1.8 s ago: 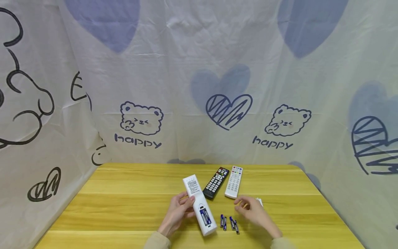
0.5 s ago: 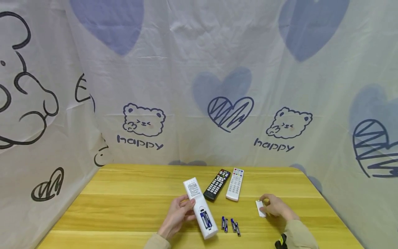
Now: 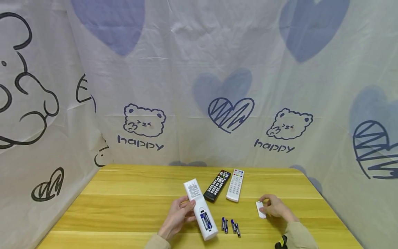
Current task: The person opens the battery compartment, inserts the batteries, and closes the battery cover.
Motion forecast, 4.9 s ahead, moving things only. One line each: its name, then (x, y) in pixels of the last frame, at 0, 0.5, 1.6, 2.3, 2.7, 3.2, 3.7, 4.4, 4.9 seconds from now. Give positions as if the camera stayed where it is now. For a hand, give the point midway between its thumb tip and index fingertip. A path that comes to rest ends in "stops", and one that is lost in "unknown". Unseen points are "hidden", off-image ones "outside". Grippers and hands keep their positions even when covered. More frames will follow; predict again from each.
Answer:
white battery cover: (261, 210) (260, 207) (219, 209) (210, 217) (209, 219) (209, 221) (210, 222) stops
right hand: (255, 202) (255, 198) (217, 197) (209, 202) (208, 205) (206, 207) stops

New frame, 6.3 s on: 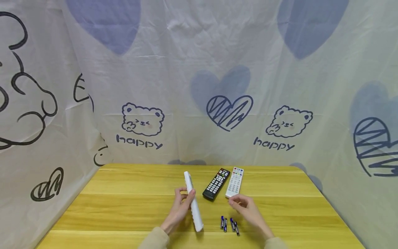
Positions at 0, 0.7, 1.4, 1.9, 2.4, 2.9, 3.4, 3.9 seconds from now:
large white remote control: (194, 202) (172, 188) (158, 183) (159, 182) (155, 189) stops
left hand: (191, 187) (173, 180) (160, 181) (159, 181) (174, 177) (199, 177) (213, 181) (212, 185)
right hand: (226, 197) (241, 193) (241, 196) stops

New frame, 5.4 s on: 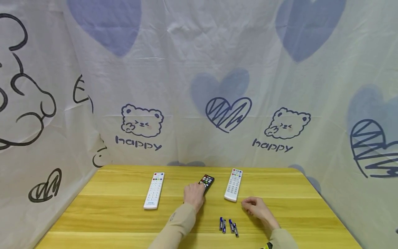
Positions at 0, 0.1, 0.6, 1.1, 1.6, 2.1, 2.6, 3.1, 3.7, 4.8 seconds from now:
black remote control: (201, 188) (201, 188) (197, 185) (195, 182) (188, 190) (188, 194) (193, 198) (197, 201) (198, 201) (200, 203)
black battery cover: hidden hidden hidden hidden (187, 203) (194, 208) (199, 211) (202, 214) (203, 214) (205, 216)
left hand: (199, 189) (199, 188) (193, 185) (193, 182) (188, 178) (184, 183) (188, 185) (192, 187) (194, 188) (196, 189)
right hand: (238, 200) (238, 200) (239, 200) (238, 200) (236, 200) (227, 198) (210, 198) (201, 201) (198, 204) (199, 205)

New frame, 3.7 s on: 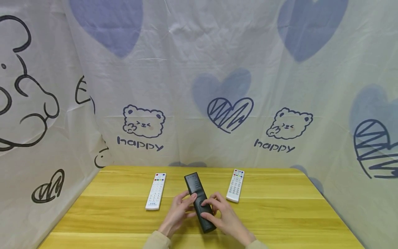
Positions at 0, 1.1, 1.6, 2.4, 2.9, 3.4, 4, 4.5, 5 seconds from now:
black battery cover: (205, 215) (207, 217) (207, 217) (207, 213) (208, 213) (213, 211) (236, 209) (251, 206) (254, 206)
right hand: (200, 205) (201, 206) (201, 207) (202, 207) (202, 206) (209, 204) (229, 201) (244, 197) (248, 198)

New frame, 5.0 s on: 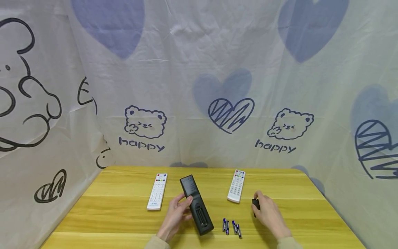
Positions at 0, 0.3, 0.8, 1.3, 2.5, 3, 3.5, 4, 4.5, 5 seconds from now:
right hand: (249, 198) (249, 199) (250, 201) (249, 203) (229, 216) (228, 220) (229, 222) stops

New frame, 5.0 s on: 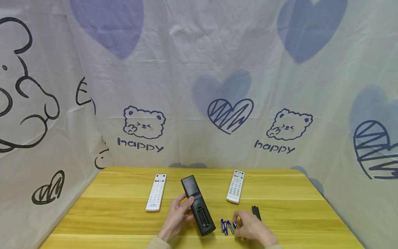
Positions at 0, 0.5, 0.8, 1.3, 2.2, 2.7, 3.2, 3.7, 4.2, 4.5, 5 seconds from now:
blue battery: (236, 226) (231, 215) (225, 211) (217, 212) (205, 214) (203, 216) (203, 216) hidden hidden hidden hidden
right hand: (232, 224) (228, 213) (222, 208) (213, 207) (202, 212) (199, 214) (199, 214) (199, 214) (198, 216) stops

